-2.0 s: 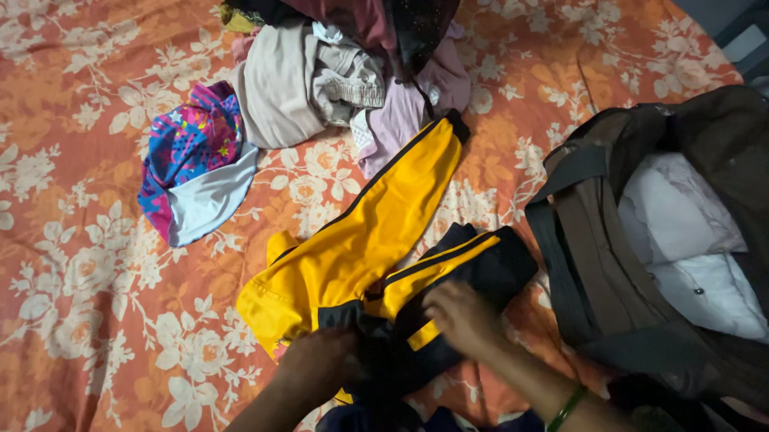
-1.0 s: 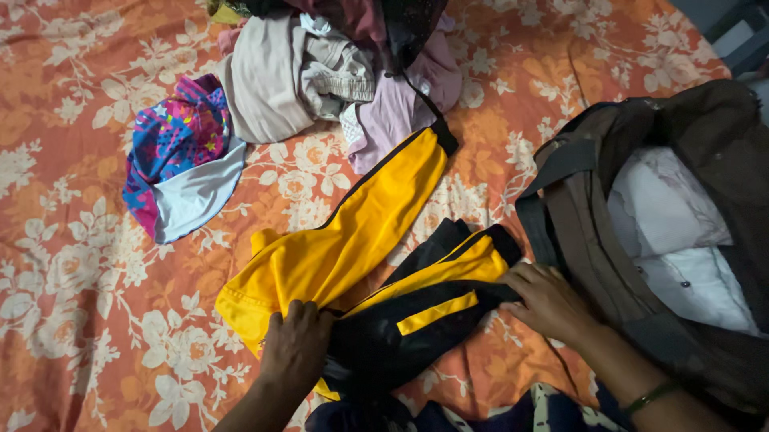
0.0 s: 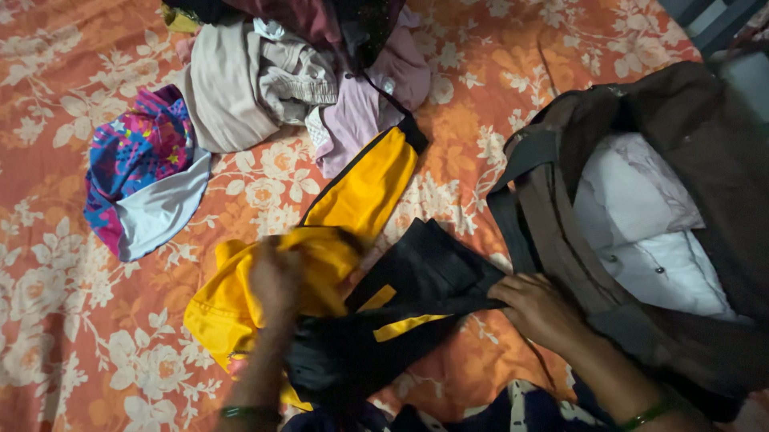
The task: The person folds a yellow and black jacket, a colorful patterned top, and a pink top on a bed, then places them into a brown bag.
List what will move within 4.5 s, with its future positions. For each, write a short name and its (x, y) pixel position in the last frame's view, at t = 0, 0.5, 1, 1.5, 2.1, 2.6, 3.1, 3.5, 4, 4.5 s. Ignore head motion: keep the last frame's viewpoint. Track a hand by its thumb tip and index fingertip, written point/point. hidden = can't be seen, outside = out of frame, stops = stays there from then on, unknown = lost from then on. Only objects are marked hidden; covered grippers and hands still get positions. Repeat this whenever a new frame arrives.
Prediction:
yellow and black jacket: (330, 300) (304, 287) (327, 286) (323, 294) (320, 294) (340, 300) (318, 226) (331, 261) (329, 261) (324, 262)
left hand: (293, 251)/(279, 238) (363, 270)/(358, 259) (401, 240)/(396, 238) (440, 309)/(422, 275) (450, 276)/(444, 270) (335, 316)/(320, 300) (234, 280)/(215, 254) (263, 331)/(247, 302) (282, 297)/(284, 273) (278, 325)/(280, 288)
right hand: (506, 309)/(494, 296) (507, 323)/(486, 306) (529, 324)/(513, 325) (519, 316)/(500, 315) (493, 307)/(480, 300) (529, 257)/(522, 241) (533, 250)/(506, 226) (494, 316)/(492, 301) (485, 303)/(477, 289) (479, 328)/(476, 296)

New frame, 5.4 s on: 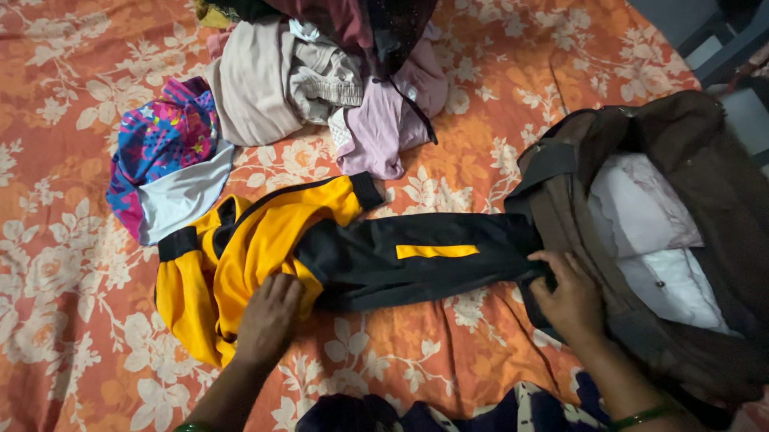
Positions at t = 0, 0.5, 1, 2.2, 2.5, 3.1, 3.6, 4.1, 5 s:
yellow and black jacket: (336, 262) (332, 246) (408, 240) (302, 302) (290, 293) (329, 294) (324, 297) (294, 295) (297, 299)
left hand: (298, 307)/(298, 287) (280, 272)/(272, 263) (341, 265)/(336, 241) (267, 391)/(291, 354) (367, 297)/(353, 268) (324, 286)/(293, 262) (320, 263)/(295, 238) (365, 292)/(349, 263) (307, 335)/(298, 323)
right hand: (540, 277)/(537, 255) (555, 245)/(554, 228) outside (497, 308)/(480, 295) (408, 276)/(409, 243) (431, 273)/(437, 240) (414, 251)/(421, 217) (382, 296)/(385, 262) (404, 318)/(405, 283)

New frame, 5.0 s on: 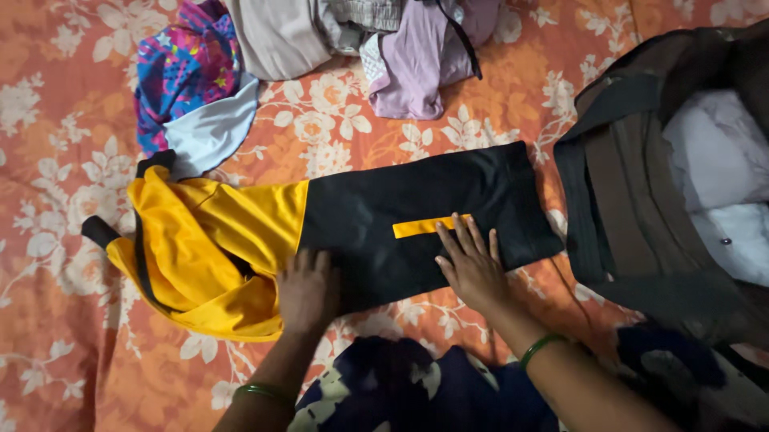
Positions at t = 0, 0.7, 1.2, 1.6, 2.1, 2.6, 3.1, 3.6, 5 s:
left hand: (335, 272)/(325, 259) (280, 327)/(280, 301) (319, 305)/(322, 279) (162, 273)/(162, 245) (351, 269)/(340, 234) (354, 313)/(334, 276) (338, 286)/(337, 257) (336, 289)/(335, 264) (221, 259)/(196, 248)
right hand: (438, 260)/(442, 223) (438, 262)/(443, 225) (361, 292)/(347, 274) (355, 304)/(349, 286) (477, 254)/(469, 244) (443, 227)/(438, 226) (504, 183)/(486, 189) (513, 198)/(514, 189) (522, 206)/(519, 199)

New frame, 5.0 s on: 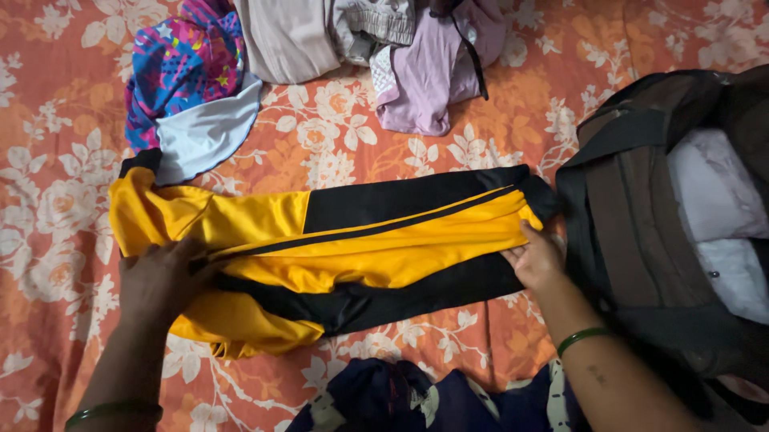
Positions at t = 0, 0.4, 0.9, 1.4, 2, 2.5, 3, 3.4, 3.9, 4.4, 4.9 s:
left hand: (222, 266)/(196, 254) (344, 334)/(349, 312) (369, 282)/(361, 241) (370, 298)/(358, 249) (369, 264)/(352, 225) (390, 276)/(377, 232) (363, 282)/(348, 244) (283, 351)/(289, 316) (185, 292)/(143, 305) (370, 311)/(374, 278) (370, 326)/(388, 295)
right hand: (525, 223)/(521, 216) (533, 218)/(537, 210) (385, 259)/(396, 225) (501, 196)/(506, 177) (391, 272)/(402, 225) (399, 264)/(397, 232) (412, 255)/(403, 227) (360, 328)/(345, 288) (363, 330)/(348, 287) (370, 327)/(365, 292) (421, 285)/(423, 240)

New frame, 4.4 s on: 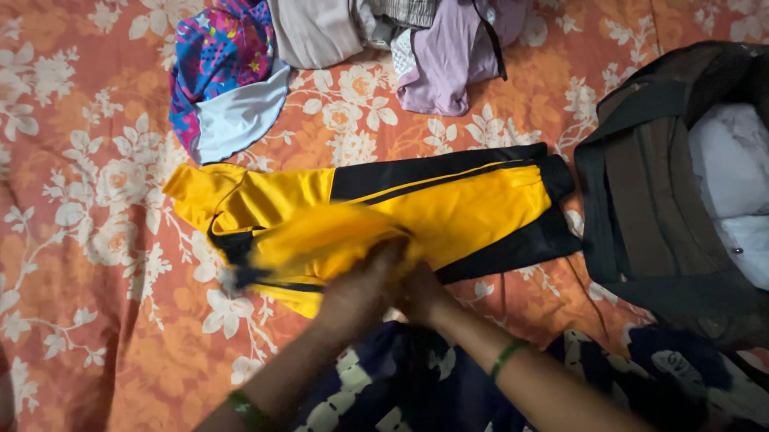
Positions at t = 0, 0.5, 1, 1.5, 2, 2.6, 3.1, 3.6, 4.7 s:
left hand: (386, 284)/(390, 251) (386, 298)/(403, 268) (348, 309)/(352, 282) (278, 236)/(271, 233) (287, 231)/(269, 231) (277, 226)/(265, 230) (275, 221)/(264, 229) (276, 225)/(267, 233) (363, 279)/(339, 229)
right hand: (385, 303)/(380, 269) (436, 261)/(439, 216) (503, 215)/(512, 202) (499, 227)/(499, 209) (528, 175)/(535, 156) (348, 309)/(346, 289) (337, 301)/(342, 297) (367, 297)/(368, 282) (600, 141)/(616, 143)

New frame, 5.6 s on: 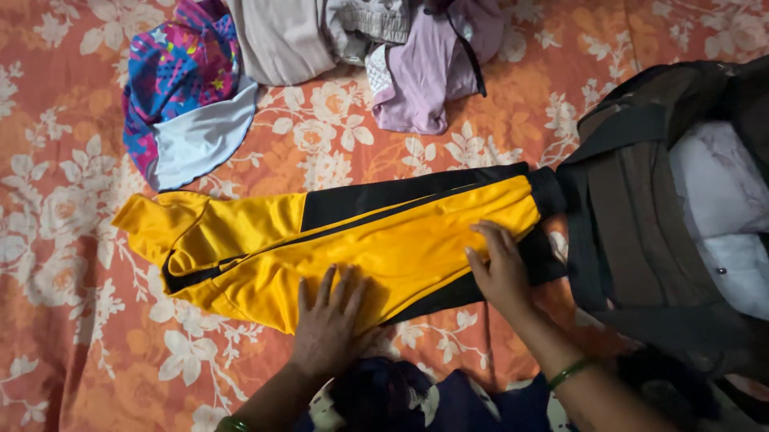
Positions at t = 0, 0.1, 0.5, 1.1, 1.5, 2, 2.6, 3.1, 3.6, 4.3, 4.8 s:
yellow and black jacket: (342, 250) (345, 251) (344, 253) (343, 254) (348, 252) (462, 236) (441, 239) (424, 244) (419, 244) (424, 246) (414, 243)
left hand: (379, 330)/(363, 277) (370, 333)/(365, 283) (364, 339)/(357, 297) (221, 285)/(189, 299) (247, 262)/(228, 262) (532, 273)/(521, 237) (386, 259)/(367, 251) (411, 282)/(405, 239) (437, 282)/(425, 244) (364, 242)/(315, 220) (350, 248)/(337, 242)
right hand: (468, 252)/(474, 228) (464, 264)/(469, 239) (439, 254)/(450, 219) (377, 247)/(385, 211) (389, 232)/(385, 208) (542, 214)/(498, 207) (493, 231)/(488, 222) (484, 230)/(483, 215) (434, 246)/(441, 212) (486, 237)/(540, 209) (494, 229)/(502, 208)

